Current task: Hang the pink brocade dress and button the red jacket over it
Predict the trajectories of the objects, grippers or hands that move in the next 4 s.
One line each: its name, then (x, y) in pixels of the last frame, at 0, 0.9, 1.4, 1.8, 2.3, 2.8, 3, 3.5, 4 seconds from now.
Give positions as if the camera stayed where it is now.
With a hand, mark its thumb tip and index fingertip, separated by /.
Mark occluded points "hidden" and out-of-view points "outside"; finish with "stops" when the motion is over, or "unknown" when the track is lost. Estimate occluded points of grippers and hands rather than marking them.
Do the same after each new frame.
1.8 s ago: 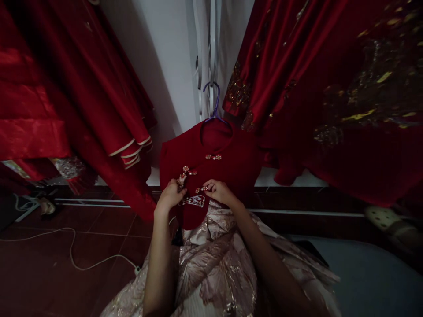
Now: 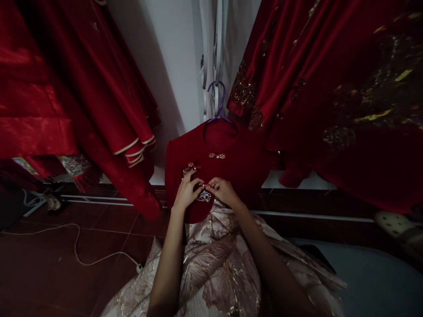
left hand: (202, 188)/(204, 184) (205, 190)/(203, 190) (204, 190)/(204, 191) (210, 175)/(210, 176) (221, 157)/(217, 154) (218, 158)/(217, 158) (211, 153)/(212, 150) (184, 150)/(178, 134) (198, 171)/(199, 167)
right hand: (207, 188)/(209, 186) (207, 190)/(208, 188) (207, 191)/(208, 189) (209, 190)/(212, 188) (211, 190)/(213, 188) (210, 189)/(210, 185) (220, 165)/(219, 167) (217, 141)/(239, 136) (222, 149)/(227, 138)

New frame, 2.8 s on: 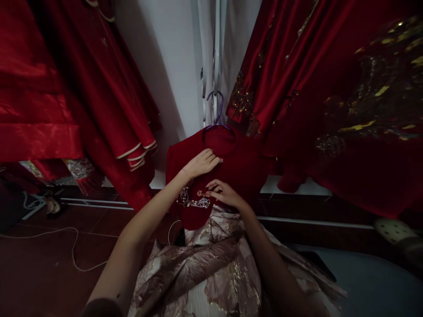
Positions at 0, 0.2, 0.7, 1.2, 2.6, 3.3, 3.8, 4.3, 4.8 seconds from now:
red jacket with jeweled buttons: (219, 173) (215, 176) (213, 175) (214, 177) (215, 178) (218, 176) (229, 178) (221, 151) (219, 148)
left hand: (216, 163)/(215, 163) (209, 158)/(210, 156) (184, 156)/(178, 140) (197, 176)/(198, 171) (199, 169)/(200, 168) (193, 157)/(193, 151) (172, 151)/(173, 139) (172, 156)/(171, 149) (175, 163)/(175, 145)
right hand: (209, 193)/(209, 189) (218, 170)/(217, 172) (215, 147)/(236, 142) (220, 155)/(225, 145) (222, 154)/(226, 144) (221, 150)/(247, 142) (233, 156)/(246, 153) (232, 172)/(243, 154) (232, 172)/(246, 164)

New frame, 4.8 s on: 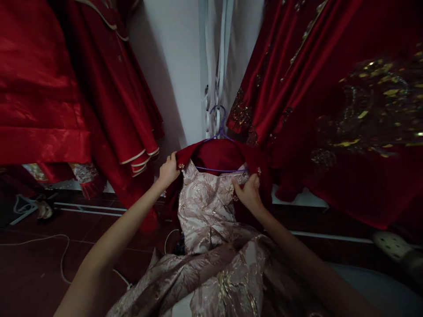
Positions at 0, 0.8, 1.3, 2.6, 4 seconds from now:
red jacket with jeweled buttons: (221, 157) (224, 159) (169, 201) (168, 212) (168, 212)
right hand: (233, 180)/(246, 174) (256, 158)/(262, 165) (262, 158)/(259, 161) (260, 173)/(258, 173) (261, 154)/(259, 152)

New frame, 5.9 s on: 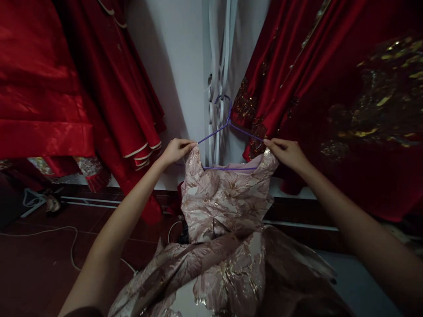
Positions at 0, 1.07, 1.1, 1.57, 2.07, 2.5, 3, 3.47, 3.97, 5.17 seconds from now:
red jacket with jeweled buttons: (171, 203) (167, 191) (167, 191) (168, 192) (172, 173) (190, 178) (188, 178) (181, 179) (193, 174) (205, 172)
pink brocade dress: (223, 245) (224, 243) (224, 243) (225, 243) (226, 243) (229, 245) (222, 255) stops
left hand: (193, 145)/(194, 146) (177, 166)/(178, 170) (177, 169)/(179, 170) (171, 170)/(175, 170) (189, 134)/(185, 132) (211, 137)/(206, 137) (200, 136)/(200, 139) (199, 137)/(206, 142) (198, 145)/(194, 145) (205, 148)/(204, 147)
right hand: (264, 144)/(268, 153) (264, 144)/(266, 152) (264, 144)/(266, 152) (264, 145)/(265, 153) (261, 147)/(264, 156) (255, 141)/(261, 156) (223, 141)/(217, 149) (216, 149)/(210, 159) (222, 155)/(221, 151) (231, 152)/(235, 151)

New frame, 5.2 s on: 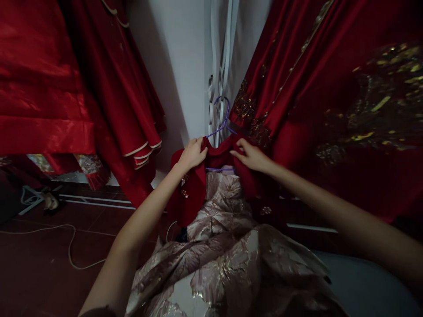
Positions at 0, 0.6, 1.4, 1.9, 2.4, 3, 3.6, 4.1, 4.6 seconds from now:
red jacket with jeweled buttons: (205, 172) (220, 171) (219, 171) (219, 171) (219, 170) (220, 170) stops
left hand: (205, 148)/(204, 147) (213, 155)/(209, 156) (216, 173)/(212, 169) (215, 176)/(217, 172) (218, 176)/(219, 175) (217, 173)/(219, 172) (214, 173)/(218, 170) (227, 203)/(225, 195) (208, 176)/(206, 175)
right hand: (230, 153)/(235, 151) (223, 166)/(224, 161) (221, 175)/(222, 169) (222, 171)/(222, 166) (223, 172)/(220, 163) (223, 173)/(220, 161) (235, 174)/(236, 164) (237, 171)/(239, 165) (228, 175)/(227, 169)

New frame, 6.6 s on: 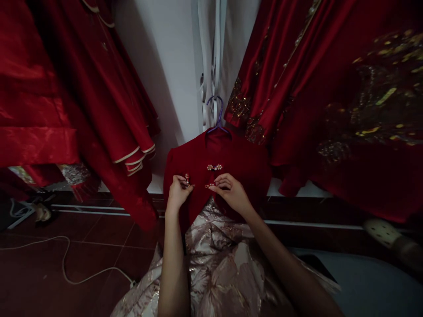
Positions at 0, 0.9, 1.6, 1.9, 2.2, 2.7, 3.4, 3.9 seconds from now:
right hand: (211, 189)/(217, 183) (195, 179)/(199, 174) (194, 178)/(193, 172) (194, 179)/(193, 174) (197, 178)/(195, 177) (216, 200)/(213, 195) (212, 199)/(215, 196) (211, 191)/(215, 190)

